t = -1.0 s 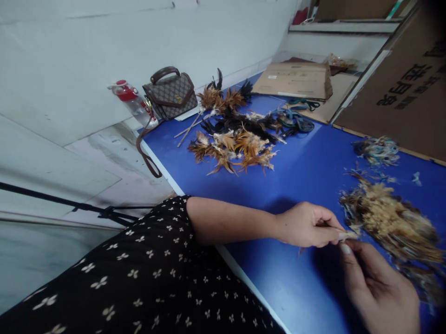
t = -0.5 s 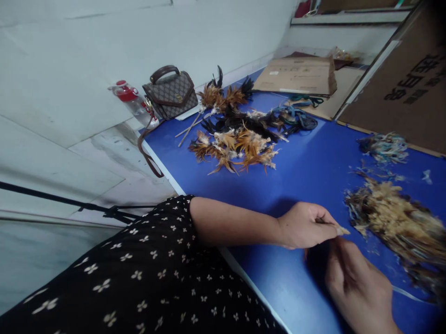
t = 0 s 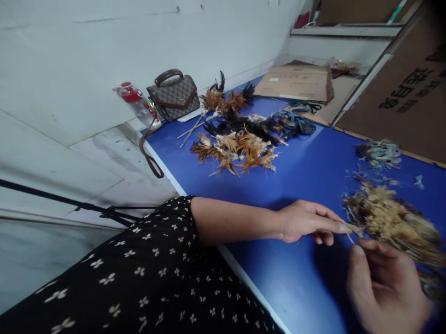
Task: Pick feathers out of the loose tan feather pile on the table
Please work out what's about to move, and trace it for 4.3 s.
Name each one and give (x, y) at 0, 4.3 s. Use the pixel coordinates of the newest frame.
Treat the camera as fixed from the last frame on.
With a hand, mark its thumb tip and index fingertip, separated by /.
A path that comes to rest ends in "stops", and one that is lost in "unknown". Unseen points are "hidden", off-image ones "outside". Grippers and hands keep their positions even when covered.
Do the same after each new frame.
small bunch of brown and tan feathers: (351, 229) (332, 241)
left hand: (361, 237)/(346, 230) (361, 248)/(343, 232)

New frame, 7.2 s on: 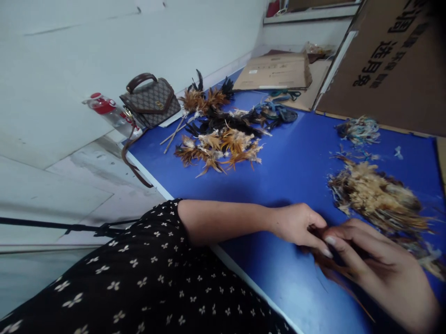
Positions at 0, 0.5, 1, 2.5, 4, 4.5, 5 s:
small bunch of brown and tan feathers: (325, 252) (325, 231) (323, 236) (330, 220) (316, 222) (314, 222) (314, 227)
left hand: (335, 276)/(320, 247) (336, 234)/(325, 218) (332, 242)/(323, 221) (338, 231)/(329, 225) (346, 211)/(322, 209) (339, 212)/(321, 206) (340, 223)/(337, 217)
right hand: (327, 241)/(323, 239) (337, 249)/(330, 244) (336, 240)/(335, 232) (333, 231)/(339, 214) unknown

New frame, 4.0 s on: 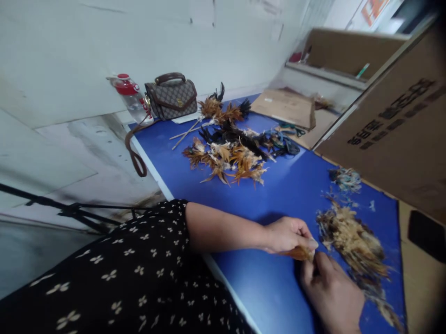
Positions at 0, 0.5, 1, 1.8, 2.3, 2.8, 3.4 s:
small bunch of brown and tan feathers: (302, 252) (299, 252) (300, 257) (304, 244) (305, 242) (304, 237) (305, 242)
left hand: (330, 249)/(308, 241) (323, 248)/(308, 239) (325, 259)/(320, 252) (306, 253)/(318, 233) (301, 247)/(321, 234) (313, 229)/(313, 235) (313, 240)/(314, 242)

